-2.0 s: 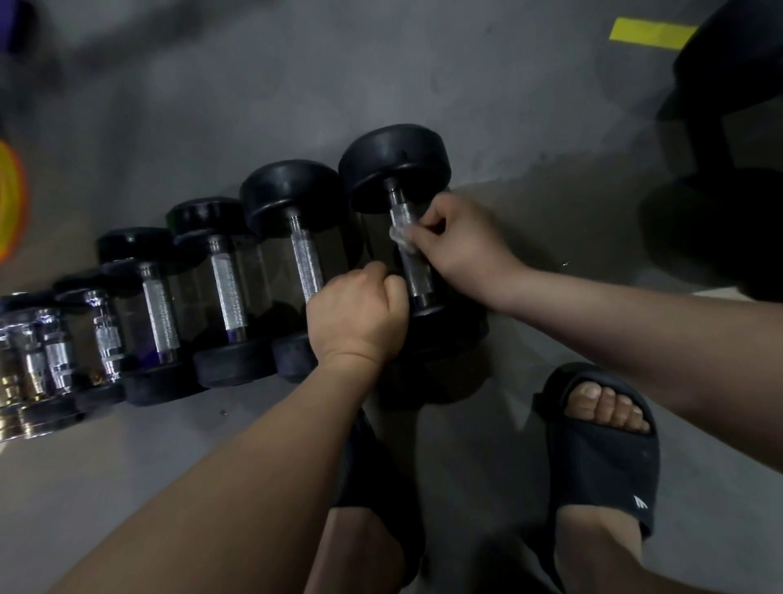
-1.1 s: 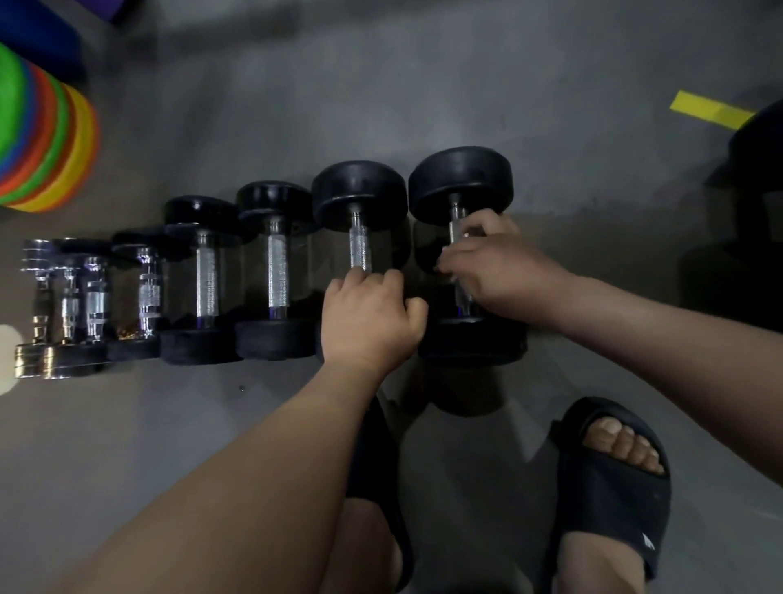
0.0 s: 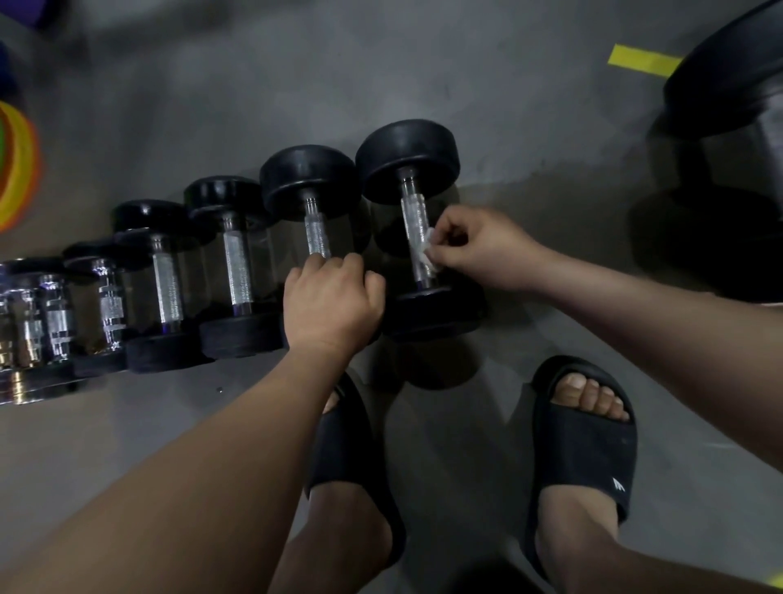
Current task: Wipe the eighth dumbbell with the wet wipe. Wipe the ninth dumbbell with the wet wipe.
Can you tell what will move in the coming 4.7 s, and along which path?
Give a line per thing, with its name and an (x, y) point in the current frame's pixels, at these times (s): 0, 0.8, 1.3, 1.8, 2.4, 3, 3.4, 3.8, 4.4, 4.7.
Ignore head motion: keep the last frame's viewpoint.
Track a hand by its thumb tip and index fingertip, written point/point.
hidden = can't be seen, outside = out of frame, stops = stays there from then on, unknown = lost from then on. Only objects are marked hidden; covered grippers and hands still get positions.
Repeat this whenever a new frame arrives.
white wet wipe: (428, 249) (437, 273) (658, 251) outside outside outside outside outside outside outside
medium black dumbbell: (417, 230) (420, 236) (680, 186) stops
large black dumbbell: (761, 137) (761, 137) (761, 137) (761, 137) (761, 137) (768, 174) (765, 172) (775, 169) (764, 172) (766, 160)
left hand: (365, 274)/(353, 291) (362, 268)/(353, 288) (442, 256)/(448, 271) outside outside outside outside outside (766, 131)/outside (782, 178)/(779, 175)
right hand: (427, 253)/(439, 249) (433, 280)/(445, 276) (670, 252)/(654, 245) outside outside outside outside outside outside outside

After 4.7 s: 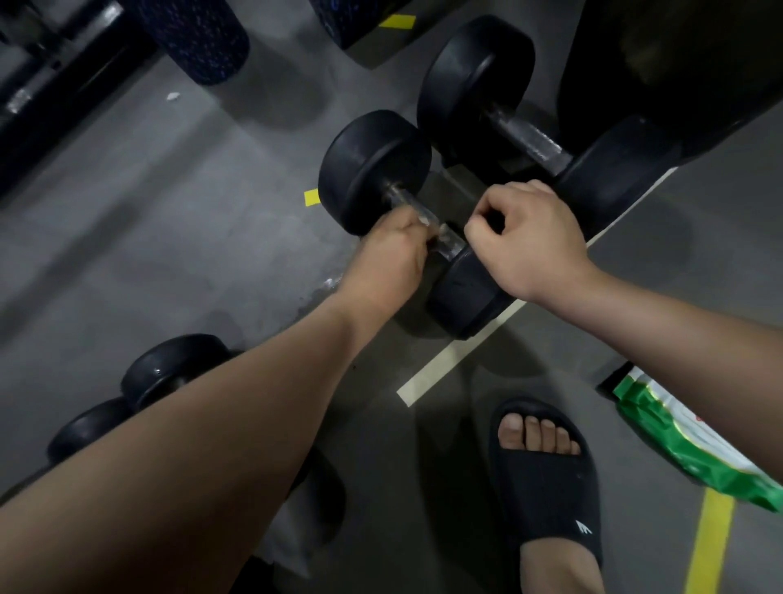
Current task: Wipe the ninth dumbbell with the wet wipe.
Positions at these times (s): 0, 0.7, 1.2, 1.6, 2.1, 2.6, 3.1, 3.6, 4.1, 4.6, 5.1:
white wet wipe: (426, 224) (413, 208) (429, 222) (435, 230) (435, 245) (434, 260) (426, 258) (420, 257) (421, 248) (414, 249) (432, 269)
large black dumbbell: (423, 223) (428, 225) (427, 224) (424, 224) (407, 235) (400, 241) (397, 242) (394, 246) (396, 250) (398, 250) (391, 248)
left hand: (421, 242)/(425, 237) (408, 223)/(412, 209) (418, 229)/(426, 227) (420, 228)/(424, 226) (423, 278)/(434, 274) (418, 269)/(427, 263) (423, 264)/(429, 261) (417, 269)/(422, 260) (409, 248)/(411, 240) (399, 256)/(408, 241) (413, 279)/(418, 284)
right hand: (474, 214)/(478, 229) (476, 213)/(479, 229) (479, 214)/(480, 232) (495, 215)/(497, 222) (460, 281)/(461, 243) (478, 260)/(489, 229) (470, 267)/(484, 233) (459, 274)/(476, 238) (458, 275)/(476, 238) (458, 273)/(475, 236) (454, 279)/(474, 242)

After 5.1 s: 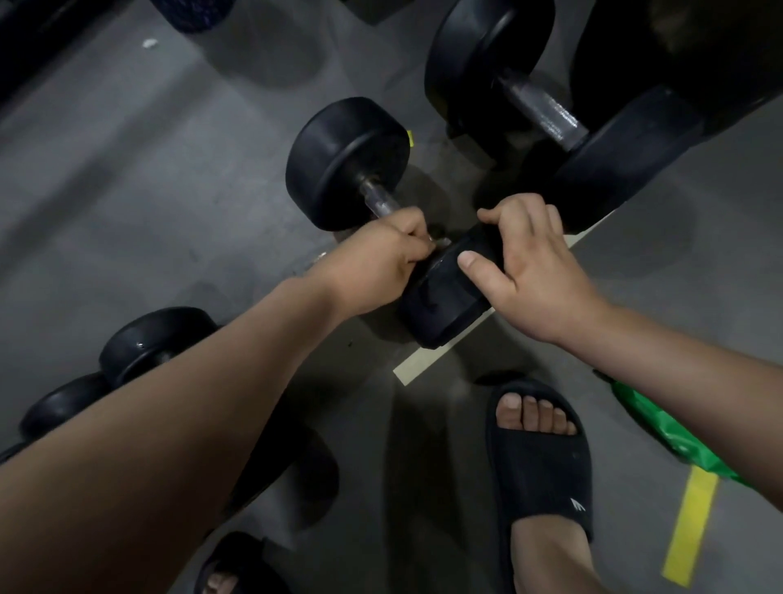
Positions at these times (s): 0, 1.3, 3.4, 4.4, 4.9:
white wet wipe: (438, 244) (362, 215) (366, 247) (337, 229) (322, 221)
large black dumbbell: (395, 220) (380, 249) (367, 262) (361, 262) (360, 262)
left hand: (417, 254)/(421, 259) (339, 231)/(346, 207) (338, 256)/(346, 235) (330, 232)/(327, 231) (329, 241)/(332, 217)
right hand: (465, 254)/(484, 216) (439, 288)/(437, 250) (410, 283)/(417, 283) (436, 272)/(432, 270) (435, 273)/(431, 270)

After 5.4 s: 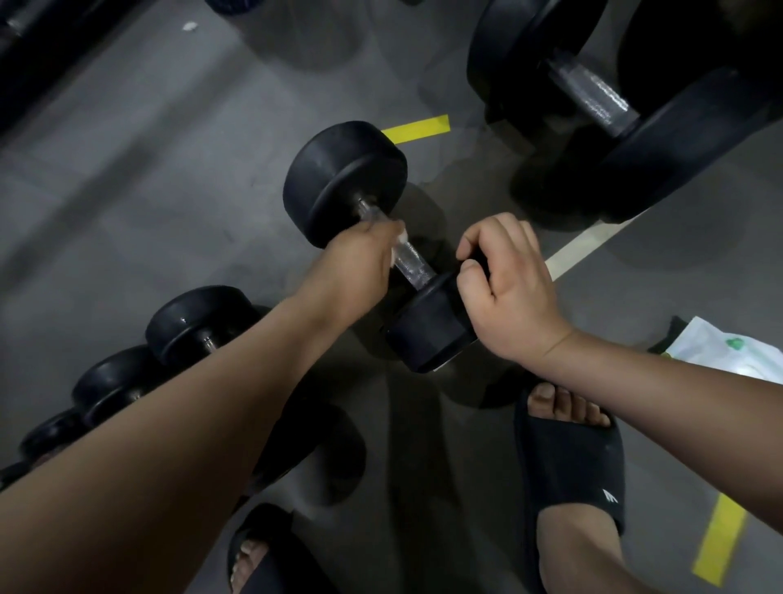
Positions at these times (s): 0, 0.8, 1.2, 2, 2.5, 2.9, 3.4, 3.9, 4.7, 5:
white wet wipe: (399, 242) (402, 258) (404, 270) (387, 239) (401, 256) (385, 248) (343, 238) (353, 259) (354, 283) (352, 314)
large black dumbbell: (398, 246) (388, 247) (385, 247) (384, 242) (378, 246) (378, 253) (358, 270) (356, 277) (344, 286) (328, 296)
left hand: (382, 248)/(397, 225) (388, 253)/(404, 241) (389, 266)/(411, 252) (375, 248)/(388, 236) (376, 270)/(398, 252) (377, 251)/(384, 239) (338, 244)/(341, 226) (348, 262)/(357, 251) (336, 290)/(357, 267) (348, 319)/(359, 302)
right hand: (472, 263)/(467, 259) (465, 268)/(461, 263) (463, 267)/(459, 264) (437, 234)/(457, 258) (427, 249)/(441, 263) (451, 249)/(449, 269) (397, 288)/(415, 295) (420, 280)/(424, 291) (405, 301)/(410, 301) (401, 322)/(402, 306)

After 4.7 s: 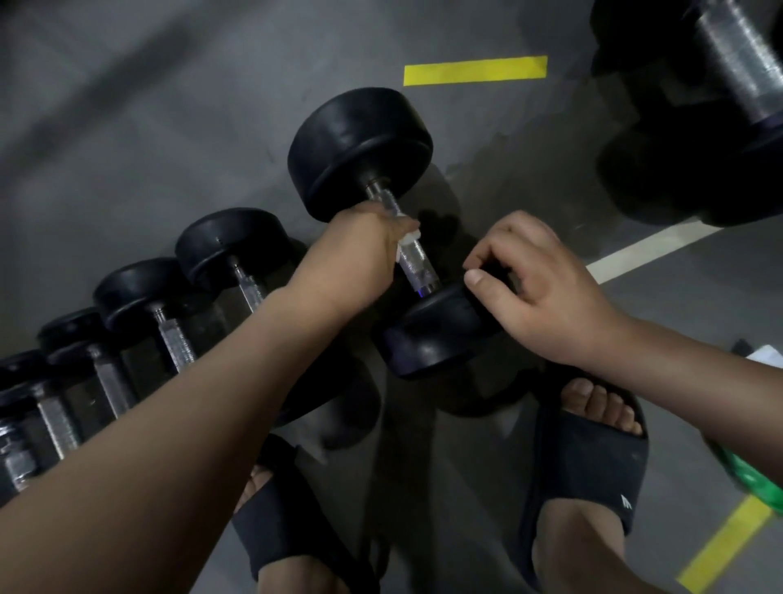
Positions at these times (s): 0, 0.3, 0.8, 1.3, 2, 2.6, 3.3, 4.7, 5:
white wet wipe: (410, 236) (402, 271) (354, 245) (373, 249) (368, 244) (374, 265) (379, 278) stops
large black dumbbell: (403, 239) (384, 246) (361, 262) stops
left hand: (389, 241)/(416, 219) (398, 275)/(411, 259) (341, 252)/(354, 243) (357, 265)/(375, 247) (343, 250)/(367, 232) (363, 261)/(385, 251) (354, 255)/(369, 222) (361, 264)/(381, 251) (365, 264)/(390, 262)
right hand: (473, 270)/(474, 270) (466, 292)/(465, 273) (418, 325)/(428, 290) (418, 325)/(426, 292) (421, 324)/(427, 290) stops

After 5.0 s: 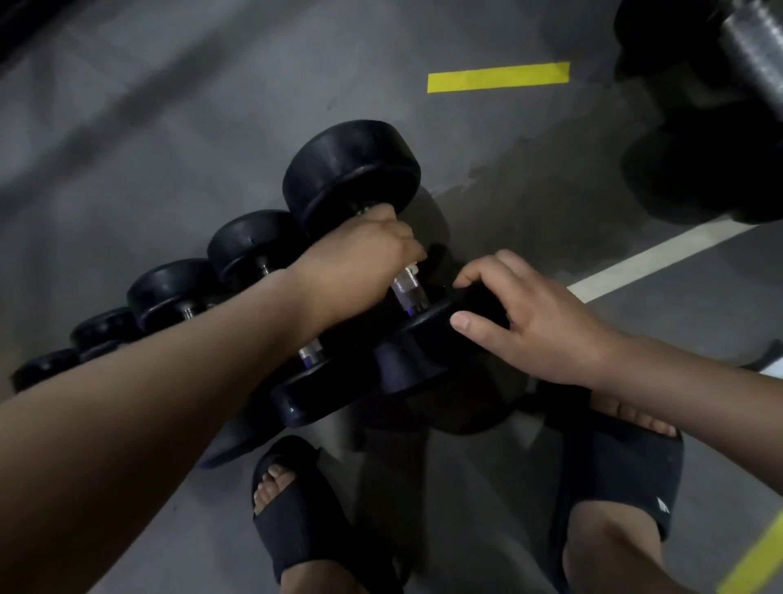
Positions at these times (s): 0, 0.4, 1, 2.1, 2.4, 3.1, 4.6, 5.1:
white wet wipe: (409, 271) (398, 255) (393, 260) (372, 267) (373, 268) (378, 262) (379, 274) (376, 251)
left hand: (394, 263)/(417, 261) (376, 254)/(399, 240) (375, 266)/(392, 252) (350, 281)/(353, 271) (354, 272)/(362, 261) (356, 268)/(356, 261) (386, 266)/(376, 263) (382, 254)/(379, 255)
right hand: (457, 317)/(459, 285) (456, 316)/(458, 283) (459, 324)/(459, 288) (406, 230)/(402, 215) (377, 247)/(381, 252) (388, 253)/(388, 247) (442, 252)/(438, 254) (450, 257)/(445, 263)

